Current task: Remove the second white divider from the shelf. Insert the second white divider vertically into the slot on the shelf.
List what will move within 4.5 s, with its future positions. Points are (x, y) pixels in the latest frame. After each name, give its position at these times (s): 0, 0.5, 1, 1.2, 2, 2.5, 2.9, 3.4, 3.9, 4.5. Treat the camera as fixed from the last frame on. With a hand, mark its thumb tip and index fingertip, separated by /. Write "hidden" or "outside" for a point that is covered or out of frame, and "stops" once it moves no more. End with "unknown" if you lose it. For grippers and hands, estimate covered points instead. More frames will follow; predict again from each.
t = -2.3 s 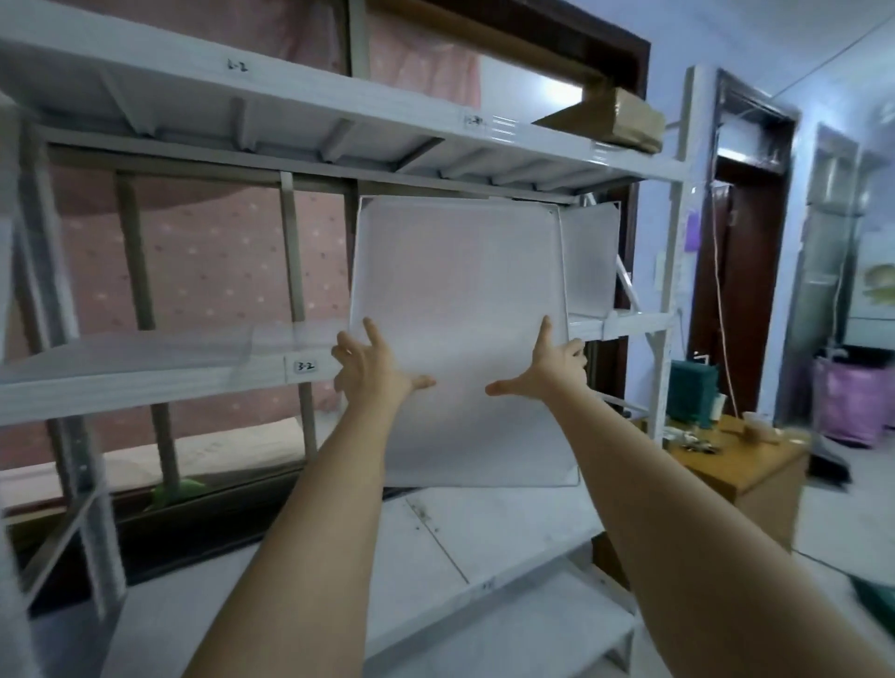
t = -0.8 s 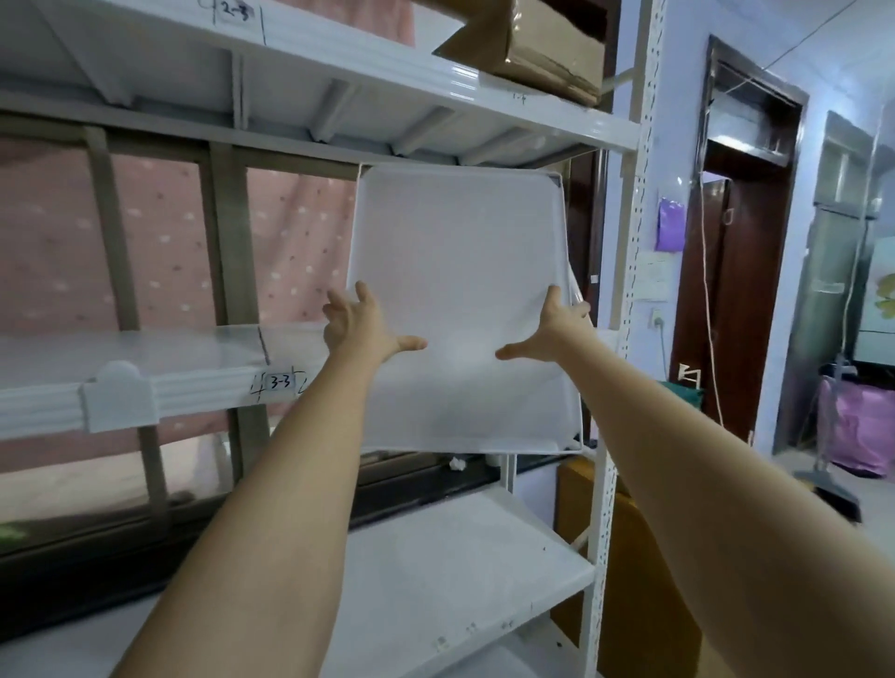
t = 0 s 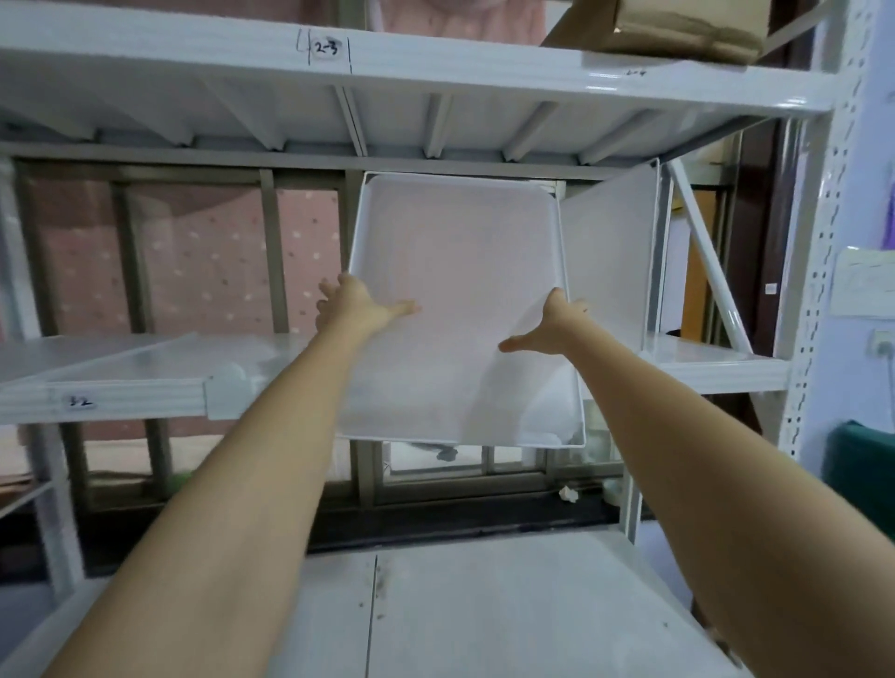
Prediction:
translucent white divider panel: (460, 308) (486, 284) (530, 260) (525, 262) (518, 280) (511, 256) (501, 251) (507, 263) (501, 253) (496, 254)
left hand: (419, 308)/(340, 276) (390, 196)/(413, 205) (536, 187)/(461, 161) (548, 191)/(467, 158) (522, 216)/(480, 186) (532, 191)/(505, 155) (531, 184)/(505, 144) (540, 209)/(515, 152) (538, 206)/(509, 142) (526, 210)/(499, 150)
right hand: (496, 341)/(562, 292) (523, 314)/(551, 331) (556, 322)/(557, 317) (555, 328)/(550, 319) (544, 301)/(517, 275) (516, 312)/(500, 244) (495, 296)/(492, 231) (501, 303)/(507, 228) (507, 290)/(507, 220) (499, 293)/(504, 225)

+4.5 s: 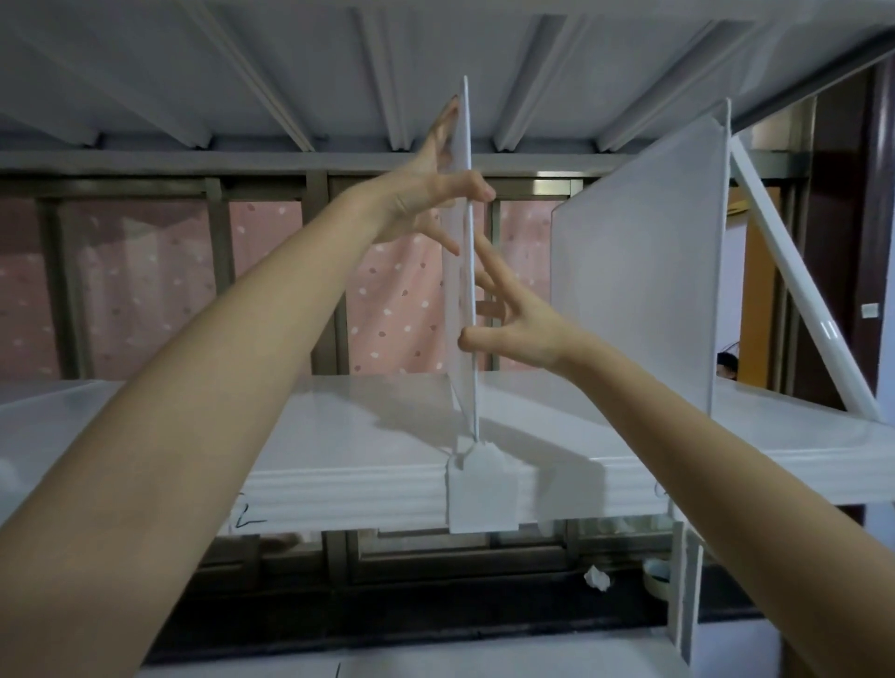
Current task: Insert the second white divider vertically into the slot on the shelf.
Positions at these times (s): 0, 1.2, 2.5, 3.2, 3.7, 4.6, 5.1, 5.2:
translucent white divider panel: (461, 273) (476, 273) (468, 281) (464, 280) (461, 284) (470, 284) (455, 286) (454, 290)
left hand: (498, 200)/(458, 112) (509, 177)/(495, 92) (504, 187)/(473, 113) (520, 371)/(479, 266) (492, 532)/(485, 403) (477, 496)/(461, 430) stops
right hand: (455, 337)/(462, 226) (439, 357)/(469, 233) (453, 381)/(481, 274) (466, 493)/(480, 350) (494, 543)/(492, 428) (499, 507)/(502, 447) (489, 504)/(496, 443) (487, 502)/(494, 443)

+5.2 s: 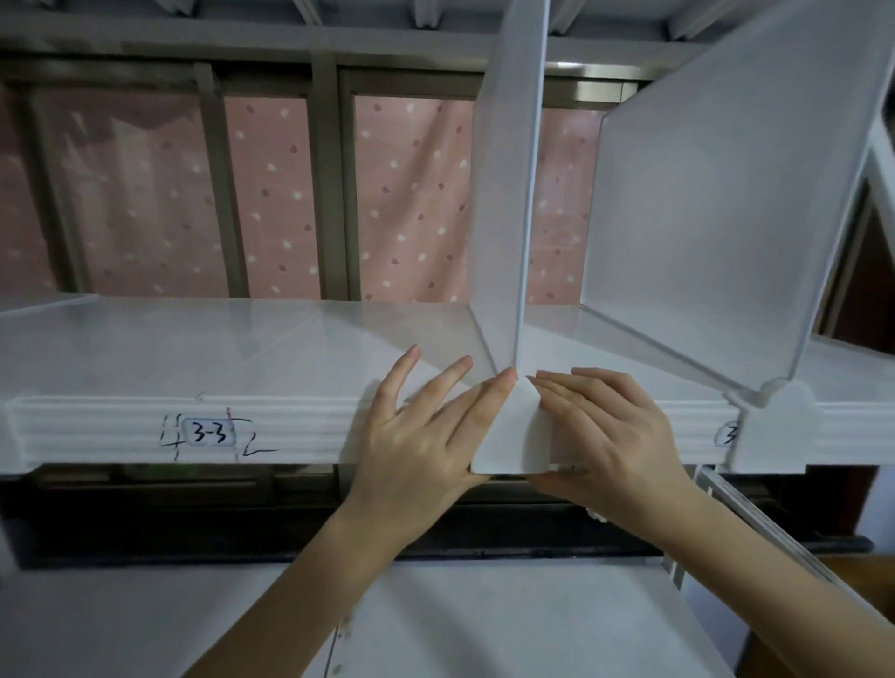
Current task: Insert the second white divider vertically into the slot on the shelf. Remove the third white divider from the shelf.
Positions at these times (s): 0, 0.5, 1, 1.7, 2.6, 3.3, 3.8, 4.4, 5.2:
translucent white divider panel: (503, 189) (469, 196) (359, 200) (301, 200) (302, 201) (291, 162) (304, 192) stops
white plastic divider clip: (513, 429) (474, 431) (343, 429) (265, 429) (256, 429) (255, 420) stops
left hand: (518, 434)/(496, 363) (474, 426)/(452, 362) (339, 423)/(316, 357) (251, 435)/(234, 359) (242, 459)/(218, 364) (248, 473)/(209, 369) (114, 469)/(139, 377) unknown
right hand: (520, 443)/(536, 380) (486, 443)/(493, 380) (358, 440)/(362, 379) (279, 440)/(282, 376) (255, 446)/(263, 379) (242, 484)/(273, 401) (218, 487)/(236, 384) unknown

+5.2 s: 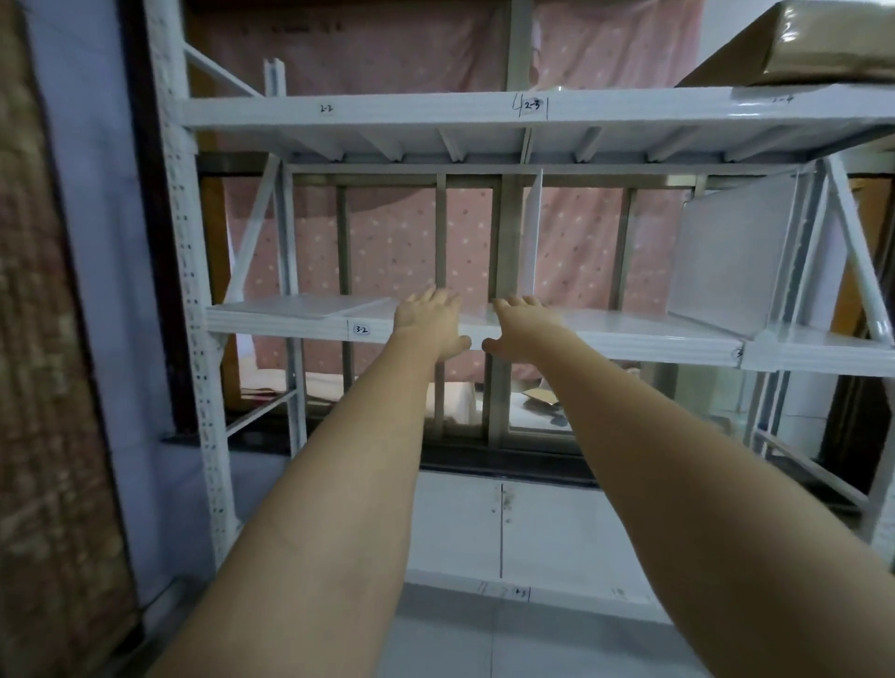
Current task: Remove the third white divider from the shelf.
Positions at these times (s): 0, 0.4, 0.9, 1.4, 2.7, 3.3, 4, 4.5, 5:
translucent white divider panel: (301, 306) (301, 306) (301, 306) (301, 306) (301, 306) (308, 307) (314, 307) (311, 295) (326, 290)
left hand: (468, 332)/(458, 284) (333, 351)/(323, 300) (212, 357)/(199, 310) (214, 376)/(208, 341) (272, 289)/(268, 282) (271, 302)/(257, 305) (276, 302)/(255, 300) (279, 288)/(246, 280) (290, 292)/(245, 274)
right hand: (481, 340)/(495, 298) (346, 355)/(358, 307) (219, 361)/(238, 313) (216, 386)/(230, 344) (313, 304)/(339, 296) (307, 302)/(339, 310) unknown

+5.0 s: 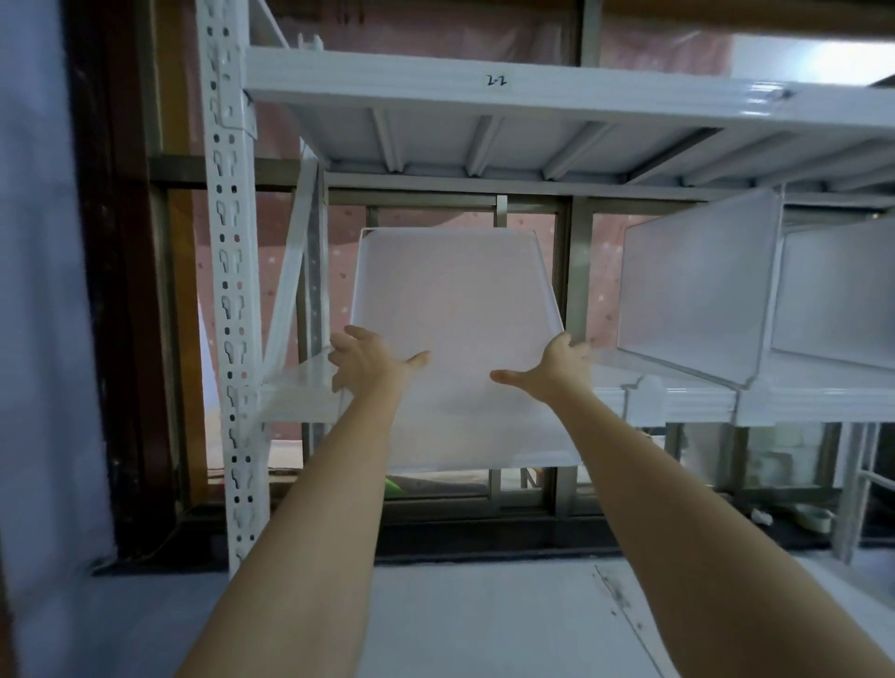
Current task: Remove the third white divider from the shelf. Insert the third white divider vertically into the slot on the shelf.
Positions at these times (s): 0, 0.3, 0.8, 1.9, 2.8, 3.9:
translucent white divider panel: (456, 347) (509, 367) (574, 407) outside outside outside
left hand: (428, 355)/(344, 328) (477, 387)/(372, 347) (542, 439)/(405, 383) outside/(697, 411) unknown
right hand: (493, 371)/(565, 342) (544, 420)/(624, 353) (632, 475)/(704, 390) outside outside outside/(850, 362)

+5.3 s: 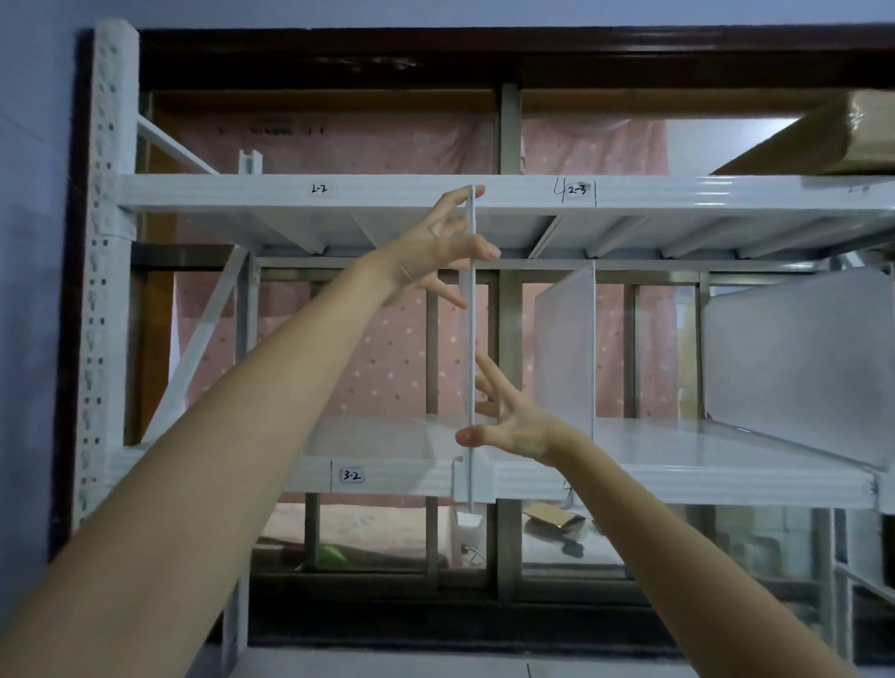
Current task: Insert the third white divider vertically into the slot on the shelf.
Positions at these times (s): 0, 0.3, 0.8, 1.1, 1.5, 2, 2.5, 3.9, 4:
left hand: (505, 253)/(486, 196) (486, 256)/(474, 206) (482, 269)/(470, 228) (485, 270)/(472, 232) (484, 276)/(473, 243) (486, 276)/(474, 251) (494, 276)/(492, 252) unknown
right hand: (450, 437)/(460, 345) (439, 412)/(453, 333) (448, 402)/(462, 335) (452, 394)/(465, 334) (455, 397)/(462, 337) (457, 398)/(467, 339) (454, 400)/(470, 337) (464, 414)/(468, 348) (461, 419)/(470, 350)

